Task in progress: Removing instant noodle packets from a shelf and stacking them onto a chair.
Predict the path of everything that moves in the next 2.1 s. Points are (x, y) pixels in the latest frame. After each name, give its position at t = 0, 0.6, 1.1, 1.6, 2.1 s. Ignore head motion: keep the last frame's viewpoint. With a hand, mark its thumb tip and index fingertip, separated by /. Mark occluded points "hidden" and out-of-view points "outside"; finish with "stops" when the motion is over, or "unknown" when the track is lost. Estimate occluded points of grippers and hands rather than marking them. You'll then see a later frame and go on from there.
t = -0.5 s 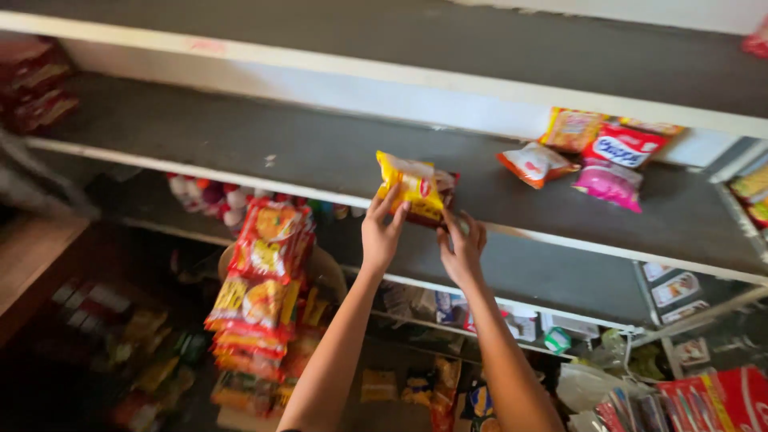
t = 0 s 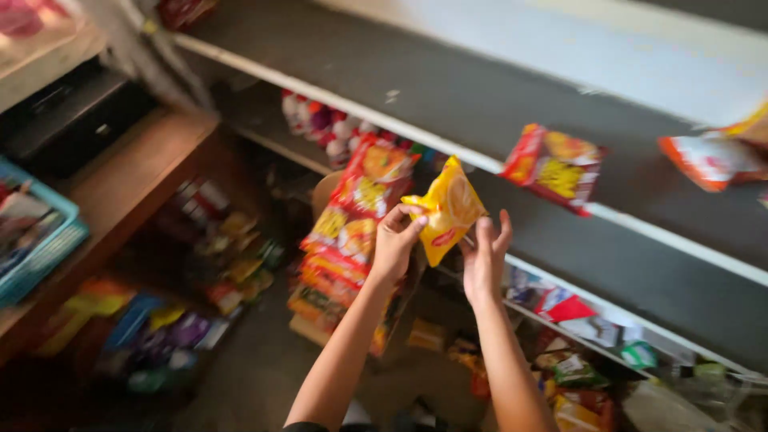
yellow instant noodle packet: (448, 209) (345, 220) (347, 219) (336, 231) (336, 231)
dark red Extra Big noodle packet: (553, 168) (553, 168) (553, 168) (553, 168) (539, 184)
left hand: (425, 219)/(423, 213) (339, 215)/(328, 193) (345, 217)/(332, 185) (454, 215)/(447, 184) (520, 210)/(504, 204)
right hand: (487, 223)/(502, 210) (366, 236)/(379, 238) (368, 244)/(371, 240) (490, 247)/(496, 219) (529, 259)/(537, 222)

